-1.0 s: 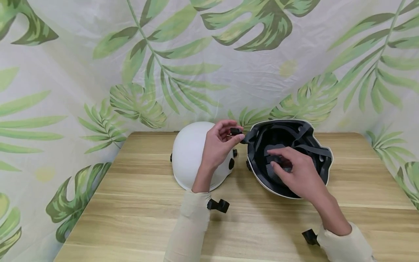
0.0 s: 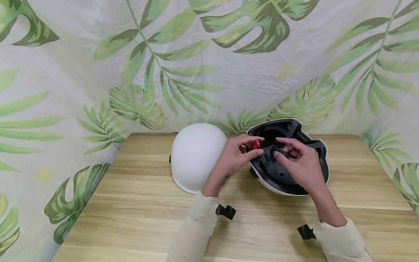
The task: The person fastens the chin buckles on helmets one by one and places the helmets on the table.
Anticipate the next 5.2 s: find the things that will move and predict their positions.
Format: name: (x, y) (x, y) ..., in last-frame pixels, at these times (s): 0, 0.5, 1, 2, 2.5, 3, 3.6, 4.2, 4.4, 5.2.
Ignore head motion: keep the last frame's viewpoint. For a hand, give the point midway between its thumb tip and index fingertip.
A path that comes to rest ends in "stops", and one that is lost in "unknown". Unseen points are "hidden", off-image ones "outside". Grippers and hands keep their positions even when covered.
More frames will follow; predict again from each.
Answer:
left hand: (254, 145) (255, 147) (250, 146) (259, 142) (266, 143) (267, 143) (269, 146) (271, 148) stops
right hand: (266, 147) (266, 148) (272, 151) (283, 144) (285, 144) (283, 145) (283, 147) (282, 148) (281, 149) (276, 150)

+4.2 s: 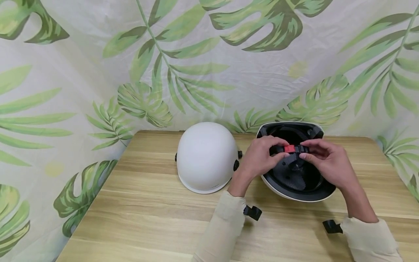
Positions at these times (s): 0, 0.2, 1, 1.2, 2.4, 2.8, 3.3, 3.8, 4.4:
left hand: (280, 150) (279, 150) (279, 151) (278, 151) (276, 158) (276, 152) (265, 147) (254, 143) (255, 143)
right hand: (291, 150) (290, 150) (285, 151) (285, 151) (283, 159) (290, 156) (313, 157) (322, 153) (322, 153)

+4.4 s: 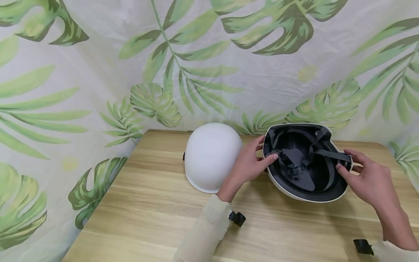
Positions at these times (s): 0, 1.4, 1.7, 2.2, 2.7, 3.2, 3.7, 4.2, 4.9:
white helmet with black lining and chin strap: (306, 162) (301, 159) (301, 157) (297, 156) (300, 158) (299, 156) (297, 156) stops
left hand: (263, 144) (266, 143) (267, 143) (268, 144) (271, 150) (271, 149) (271, 146) stops
right hand: (331, 157) (319, 161) (321, 163) (317, 166) (318, 170) (318, 169) (313, 172) (309, 174) (310, 163)

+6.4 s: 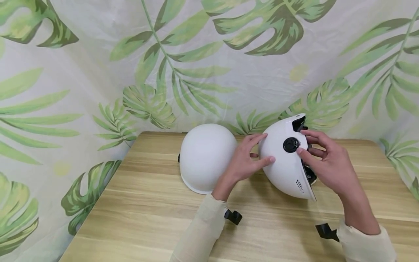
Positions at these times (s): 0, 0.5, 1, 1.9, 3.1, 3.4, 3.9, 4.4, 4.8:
white helmet with black lining and chin strap: (287, 156) (292, 155) (293, 156) (293, 156) (300, 156) stops
right hand: (291, 141) (302, 137) (310, 133) (311, 134) (327, 135) (327, 136) (323, 139) stops

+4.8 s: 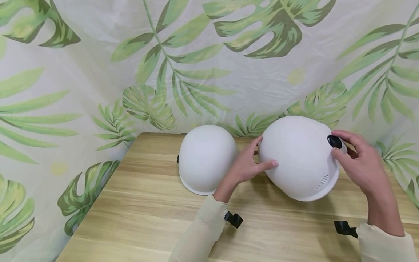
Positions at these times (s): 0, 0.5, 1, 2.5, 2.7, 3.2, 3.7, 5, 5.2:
white helmet with black lining and chin strap: (301, 158) (300, 160) (301, 161) (294, 166) (293, 168) stops
right hand: (322, 141) (315, 142) (314, 144) (305, 152) (307, 155) stops

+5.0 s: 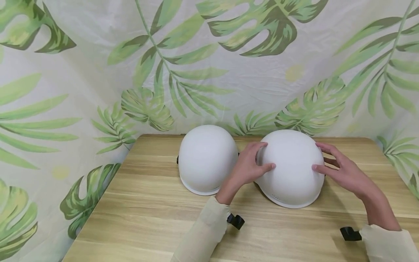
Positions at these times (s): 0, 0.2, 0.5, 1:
left hand: (262, 153) (261, 153) (260, 152) (254, 148)

